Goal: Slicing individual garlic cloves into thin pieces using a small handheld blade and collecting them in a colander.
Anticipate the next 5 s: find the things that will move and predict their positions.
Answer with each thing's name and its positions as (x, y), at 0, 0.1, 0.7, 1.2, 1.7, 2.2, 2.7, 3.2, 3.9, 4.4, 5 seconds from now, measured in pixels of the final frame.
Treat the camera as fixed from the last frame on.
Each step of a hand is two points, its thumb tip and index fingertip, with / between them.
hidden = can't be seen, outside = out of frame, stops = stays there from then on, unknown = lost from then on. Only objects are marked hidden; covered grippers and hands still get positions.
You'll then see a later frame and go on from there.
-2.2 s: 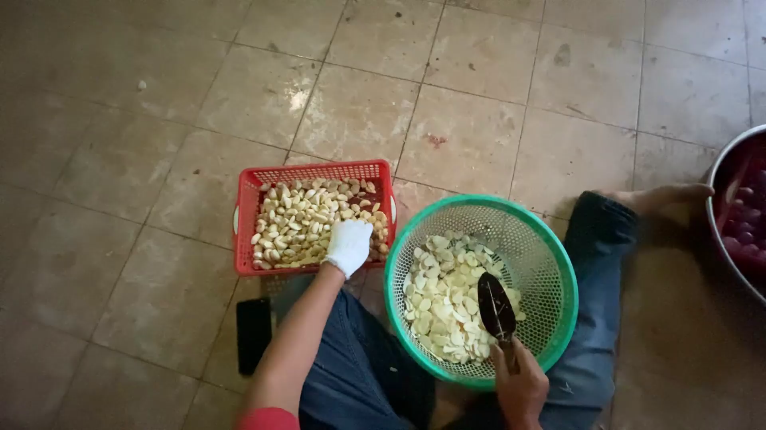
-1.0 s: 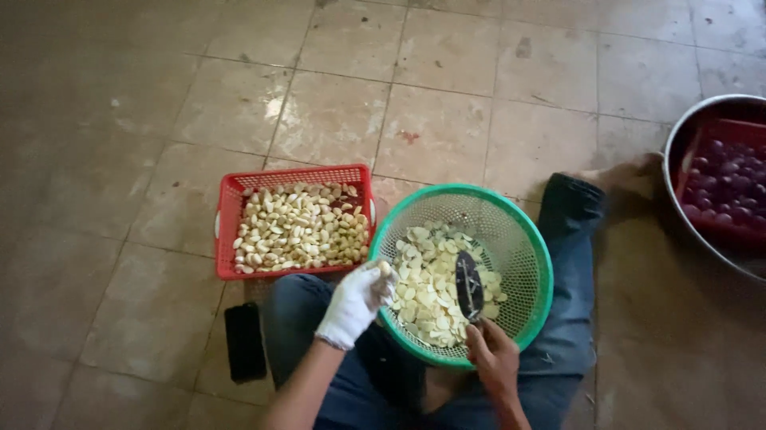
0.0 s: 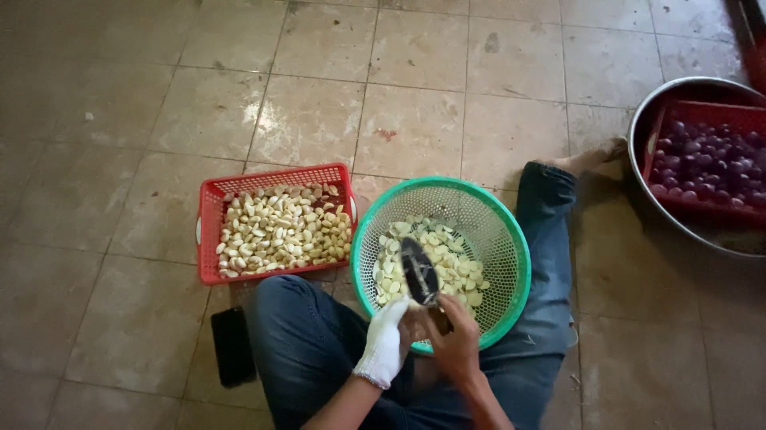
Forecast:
small dark slicing knife: (423, 278) (440, 281) (409, 310) (426, 291) (416, 300) (423, 290) (426, 289) (421, 301) (422, 292) (420, 301) (433, 285)
peeled garlic clove: (413, 303) (406, 291) (397, 305) (413, 293) (405, 300) (412, 287) (413, 286) (411, 295) (413, 292) (410, 298) (419, 292)
left hand: (402, 303)/(411, 296) (394, 294)/(404, 296) (389, 289)/(401, 284) (404, 289)/(411, 295) (396, 292)/(408, 293) (405, 285)/(414, 279) (397, 282)/(419, 293) (394, 276)/(409, 271) (401, 275)/(421, 269) (394, 275)/(416, 270) (399, 277)/(409, 288)
right hand: (423, 317)/(432, 296) (439, 319)/(446, 314) (418, 343)/(425, 333) (435, 319)/(439, 319) (423, 334)/(429, 331) (431, 321)/(436, 319) (433, 319)/(441, 312) (424, 334)/(433, 326) (431, 322)/(434, 325) (428, 333)/(435, 328) (438, 315)/(446, 314)

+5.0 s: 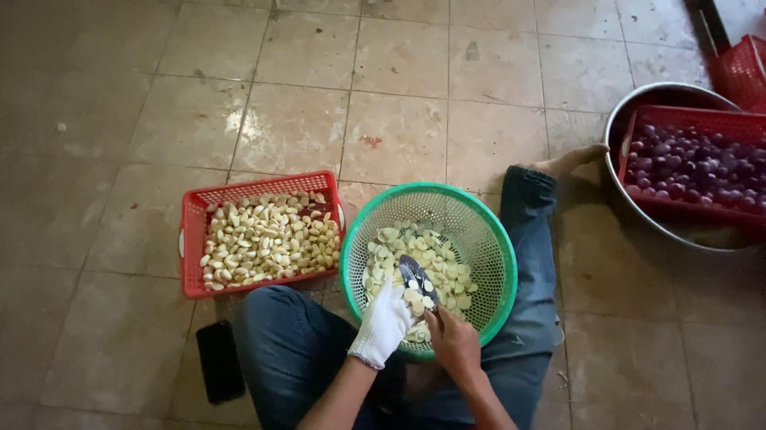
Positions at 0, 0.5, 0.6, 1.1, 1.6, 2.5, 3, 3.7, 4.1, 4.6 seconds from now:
small dark slicing knife: (421, 287) (425, 282) (428, 288) (425, 286) (439, 287) (442, 286) (430, 293) (403, 306) (407, 311) (414, 294)
peeled garlic clove: hidden hidden hidden hidden hidden hidden (363, 276) (385, 299) (389, 303) (400, 298)
left hand: (387, 280)/(398, 291) (413, 305)/(409, 278) (427, 312)/(430, 280) (415, 325)/(421, 301) (324, 256)/(326, 246) (326, 252)/(319, 252) (353, 279)/(361, 262) (383, 304)/(390, 283) (387, 300)/(393, 286) (398, 302)/(404, 289)
right hand: (428, 316)/(435, 314) (433, 318)/(445, 297) (437, 321)/(444, 298) (437, 323)/(447, 302) (447, 322)/(456, 304) (448, 321)/(459, 309) (437, 332)/(435, 325) (415, 345)/(420, 332) (416, 347)/(423, 333) (422, 328)/(430, 317)

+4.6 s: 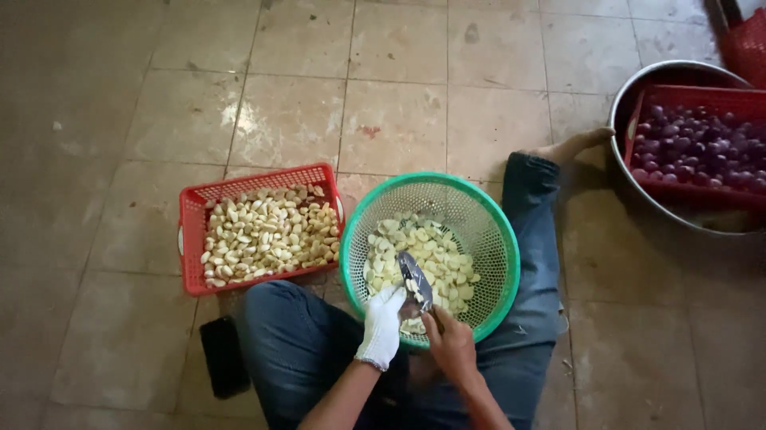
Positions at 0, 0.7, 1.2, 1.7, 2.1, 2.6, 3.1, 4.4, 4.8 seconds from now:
small dark slicing knife: (418, 285) (421, 282) (417, 286) (413, 284) (407, 297) (412, 290) (418, 274) (421, 273) (434, 278)
left hand: (402, 293)/(408, 281) (403, 294)/(406, 280) (396, 291)/(406, 282) (405, 300)/(408, 281) (380, 275)/(391, 265) (384, 274)/(402, 267) (386, 275)/(406, 270) (423, 306)/(426, 280) (420, 310)/(425, 288)
right hand: (426, 319)/(434, 308) (428, 314)/(439, 306) (425, 319)/(432, 308) (422, 313)/(430, 303) (413, 330)/(421, 321) (420, 323)/(426, 312) (425, 304)/(434, 296) (434, 315)/(441, 293) (442, 315)/(454, 298)

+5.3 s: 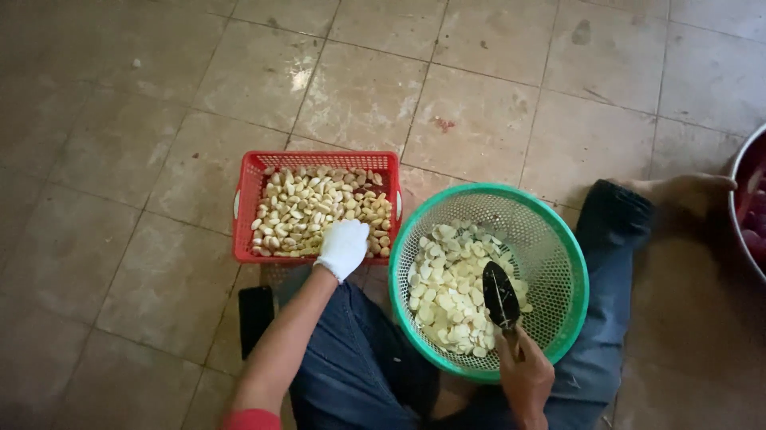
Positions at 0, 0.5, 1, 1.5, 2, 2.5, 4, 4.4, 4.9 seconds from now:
small dark slicing knife: (502, 302) (499, 302) (483, 294) (476, 299) (451, 298) (452, 313) (471, 304) (467, 302) (485, 296)
peeled garlic clove: hidden hidden (445, 311) (463, 331) (454, 329) (437, 313) (456, 306) (449, 304) hidden
left hand: (363, 238)/(359, 236) (362, 239)/(355, 238) (440, 320)/(445, 301) (451, 341)/(461, 324) (455, 336)/(465, 338) (421, 293)/(443, 285) (436, 288)/(470, 291) (434, 290)/(463, 286) (465, 326)/(460, 299)
right hand: (501, 340)/(517, 327) (498, 340)/(515, 327) (467, 338)/(470, 320) (462, 341)/(469, 330) (467, 344)/(471, 323) (462, 350)/(473, 335) (476, 341)/(487, 328) (472, 340)/(483, 322) (486, 334)/(497, 331)

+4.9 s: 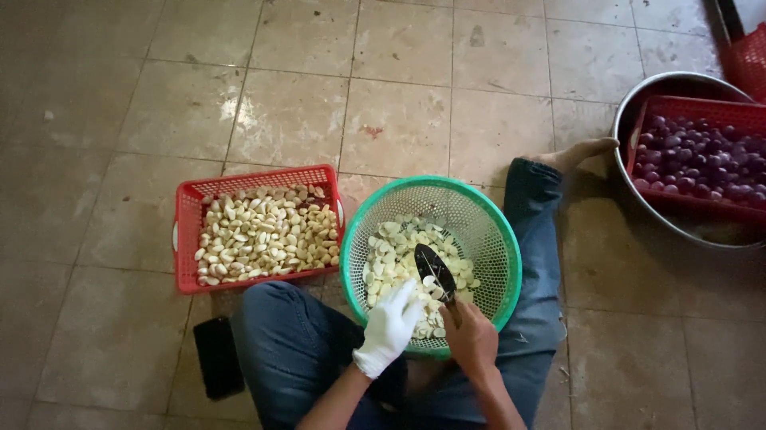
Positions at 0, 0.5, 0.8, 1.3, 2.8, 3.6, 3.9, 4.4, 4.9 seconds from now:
small dark slicing knife: (438, 277) (449, 282) (454, 281) (454, 281) (426, 274) (403, 306) (402, 306) (418, 282) (412, 297)
peeled garlic clove: hidden hidden hidden hidden (418, 303) (389, 304) (390, 303) (404, 287) (402, 295)
left hand: (420, 304)/(413, 281) (399, 303)/(401, 293) (312, 234)/(314, 224) (337, 223)/(331, 226) (410, 315)/(417, 300) (389, 287)/(399, 282) (389, 289)/(396, 282) (396, 289)/(402, 280) (393, 288)/(408, 290)
right hand: (444, 311)/(454, 306) (455, 315)/(468, 296) (459, 316)/(471, 299) (460, 317)/(471, 298) (419, 318)/(429, 301) (415, 342)/(419, 331) (412, 343)/(419, 330) (426, 313)/(433, 311) (421, 331)/(429, 322)

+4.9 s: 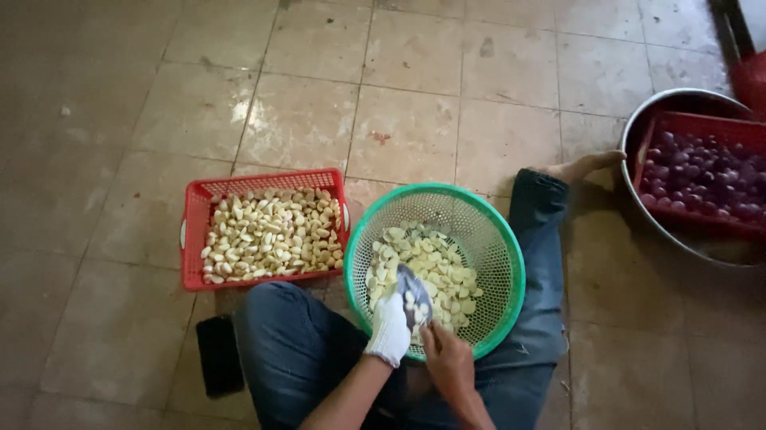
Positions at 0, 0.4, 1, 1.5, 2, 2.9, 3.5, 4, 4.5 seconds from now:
small dark slicing knife: (415, 300) (420, 284) (423, 283) (423, 284) (415, 296) (438, 282) (440, 286) (445, 286) (463, 287)
left hand: (397, 290)/(411, 292) (401, 291)/(414, 288) (395, 284)/(415, 275) (404, 294)/(415, 288) (394, 276)/(413, 283) (409, 292)/(411, 279) (425, 318)/(430, 302) (420, 321)/(428, 303) (329, 237)/(323, 238)
right hand: (424, 334)/(432, 325) (427, 314)/(432, 316) (429, 312)/(437, 307) (431, 313)/(437, 313) (422, 329)/(429, 320) (444, 315)/(454, 312) (449, 324)/(461, 306) (453, 322)/(462, 314) (466, 323)/(480, 306)

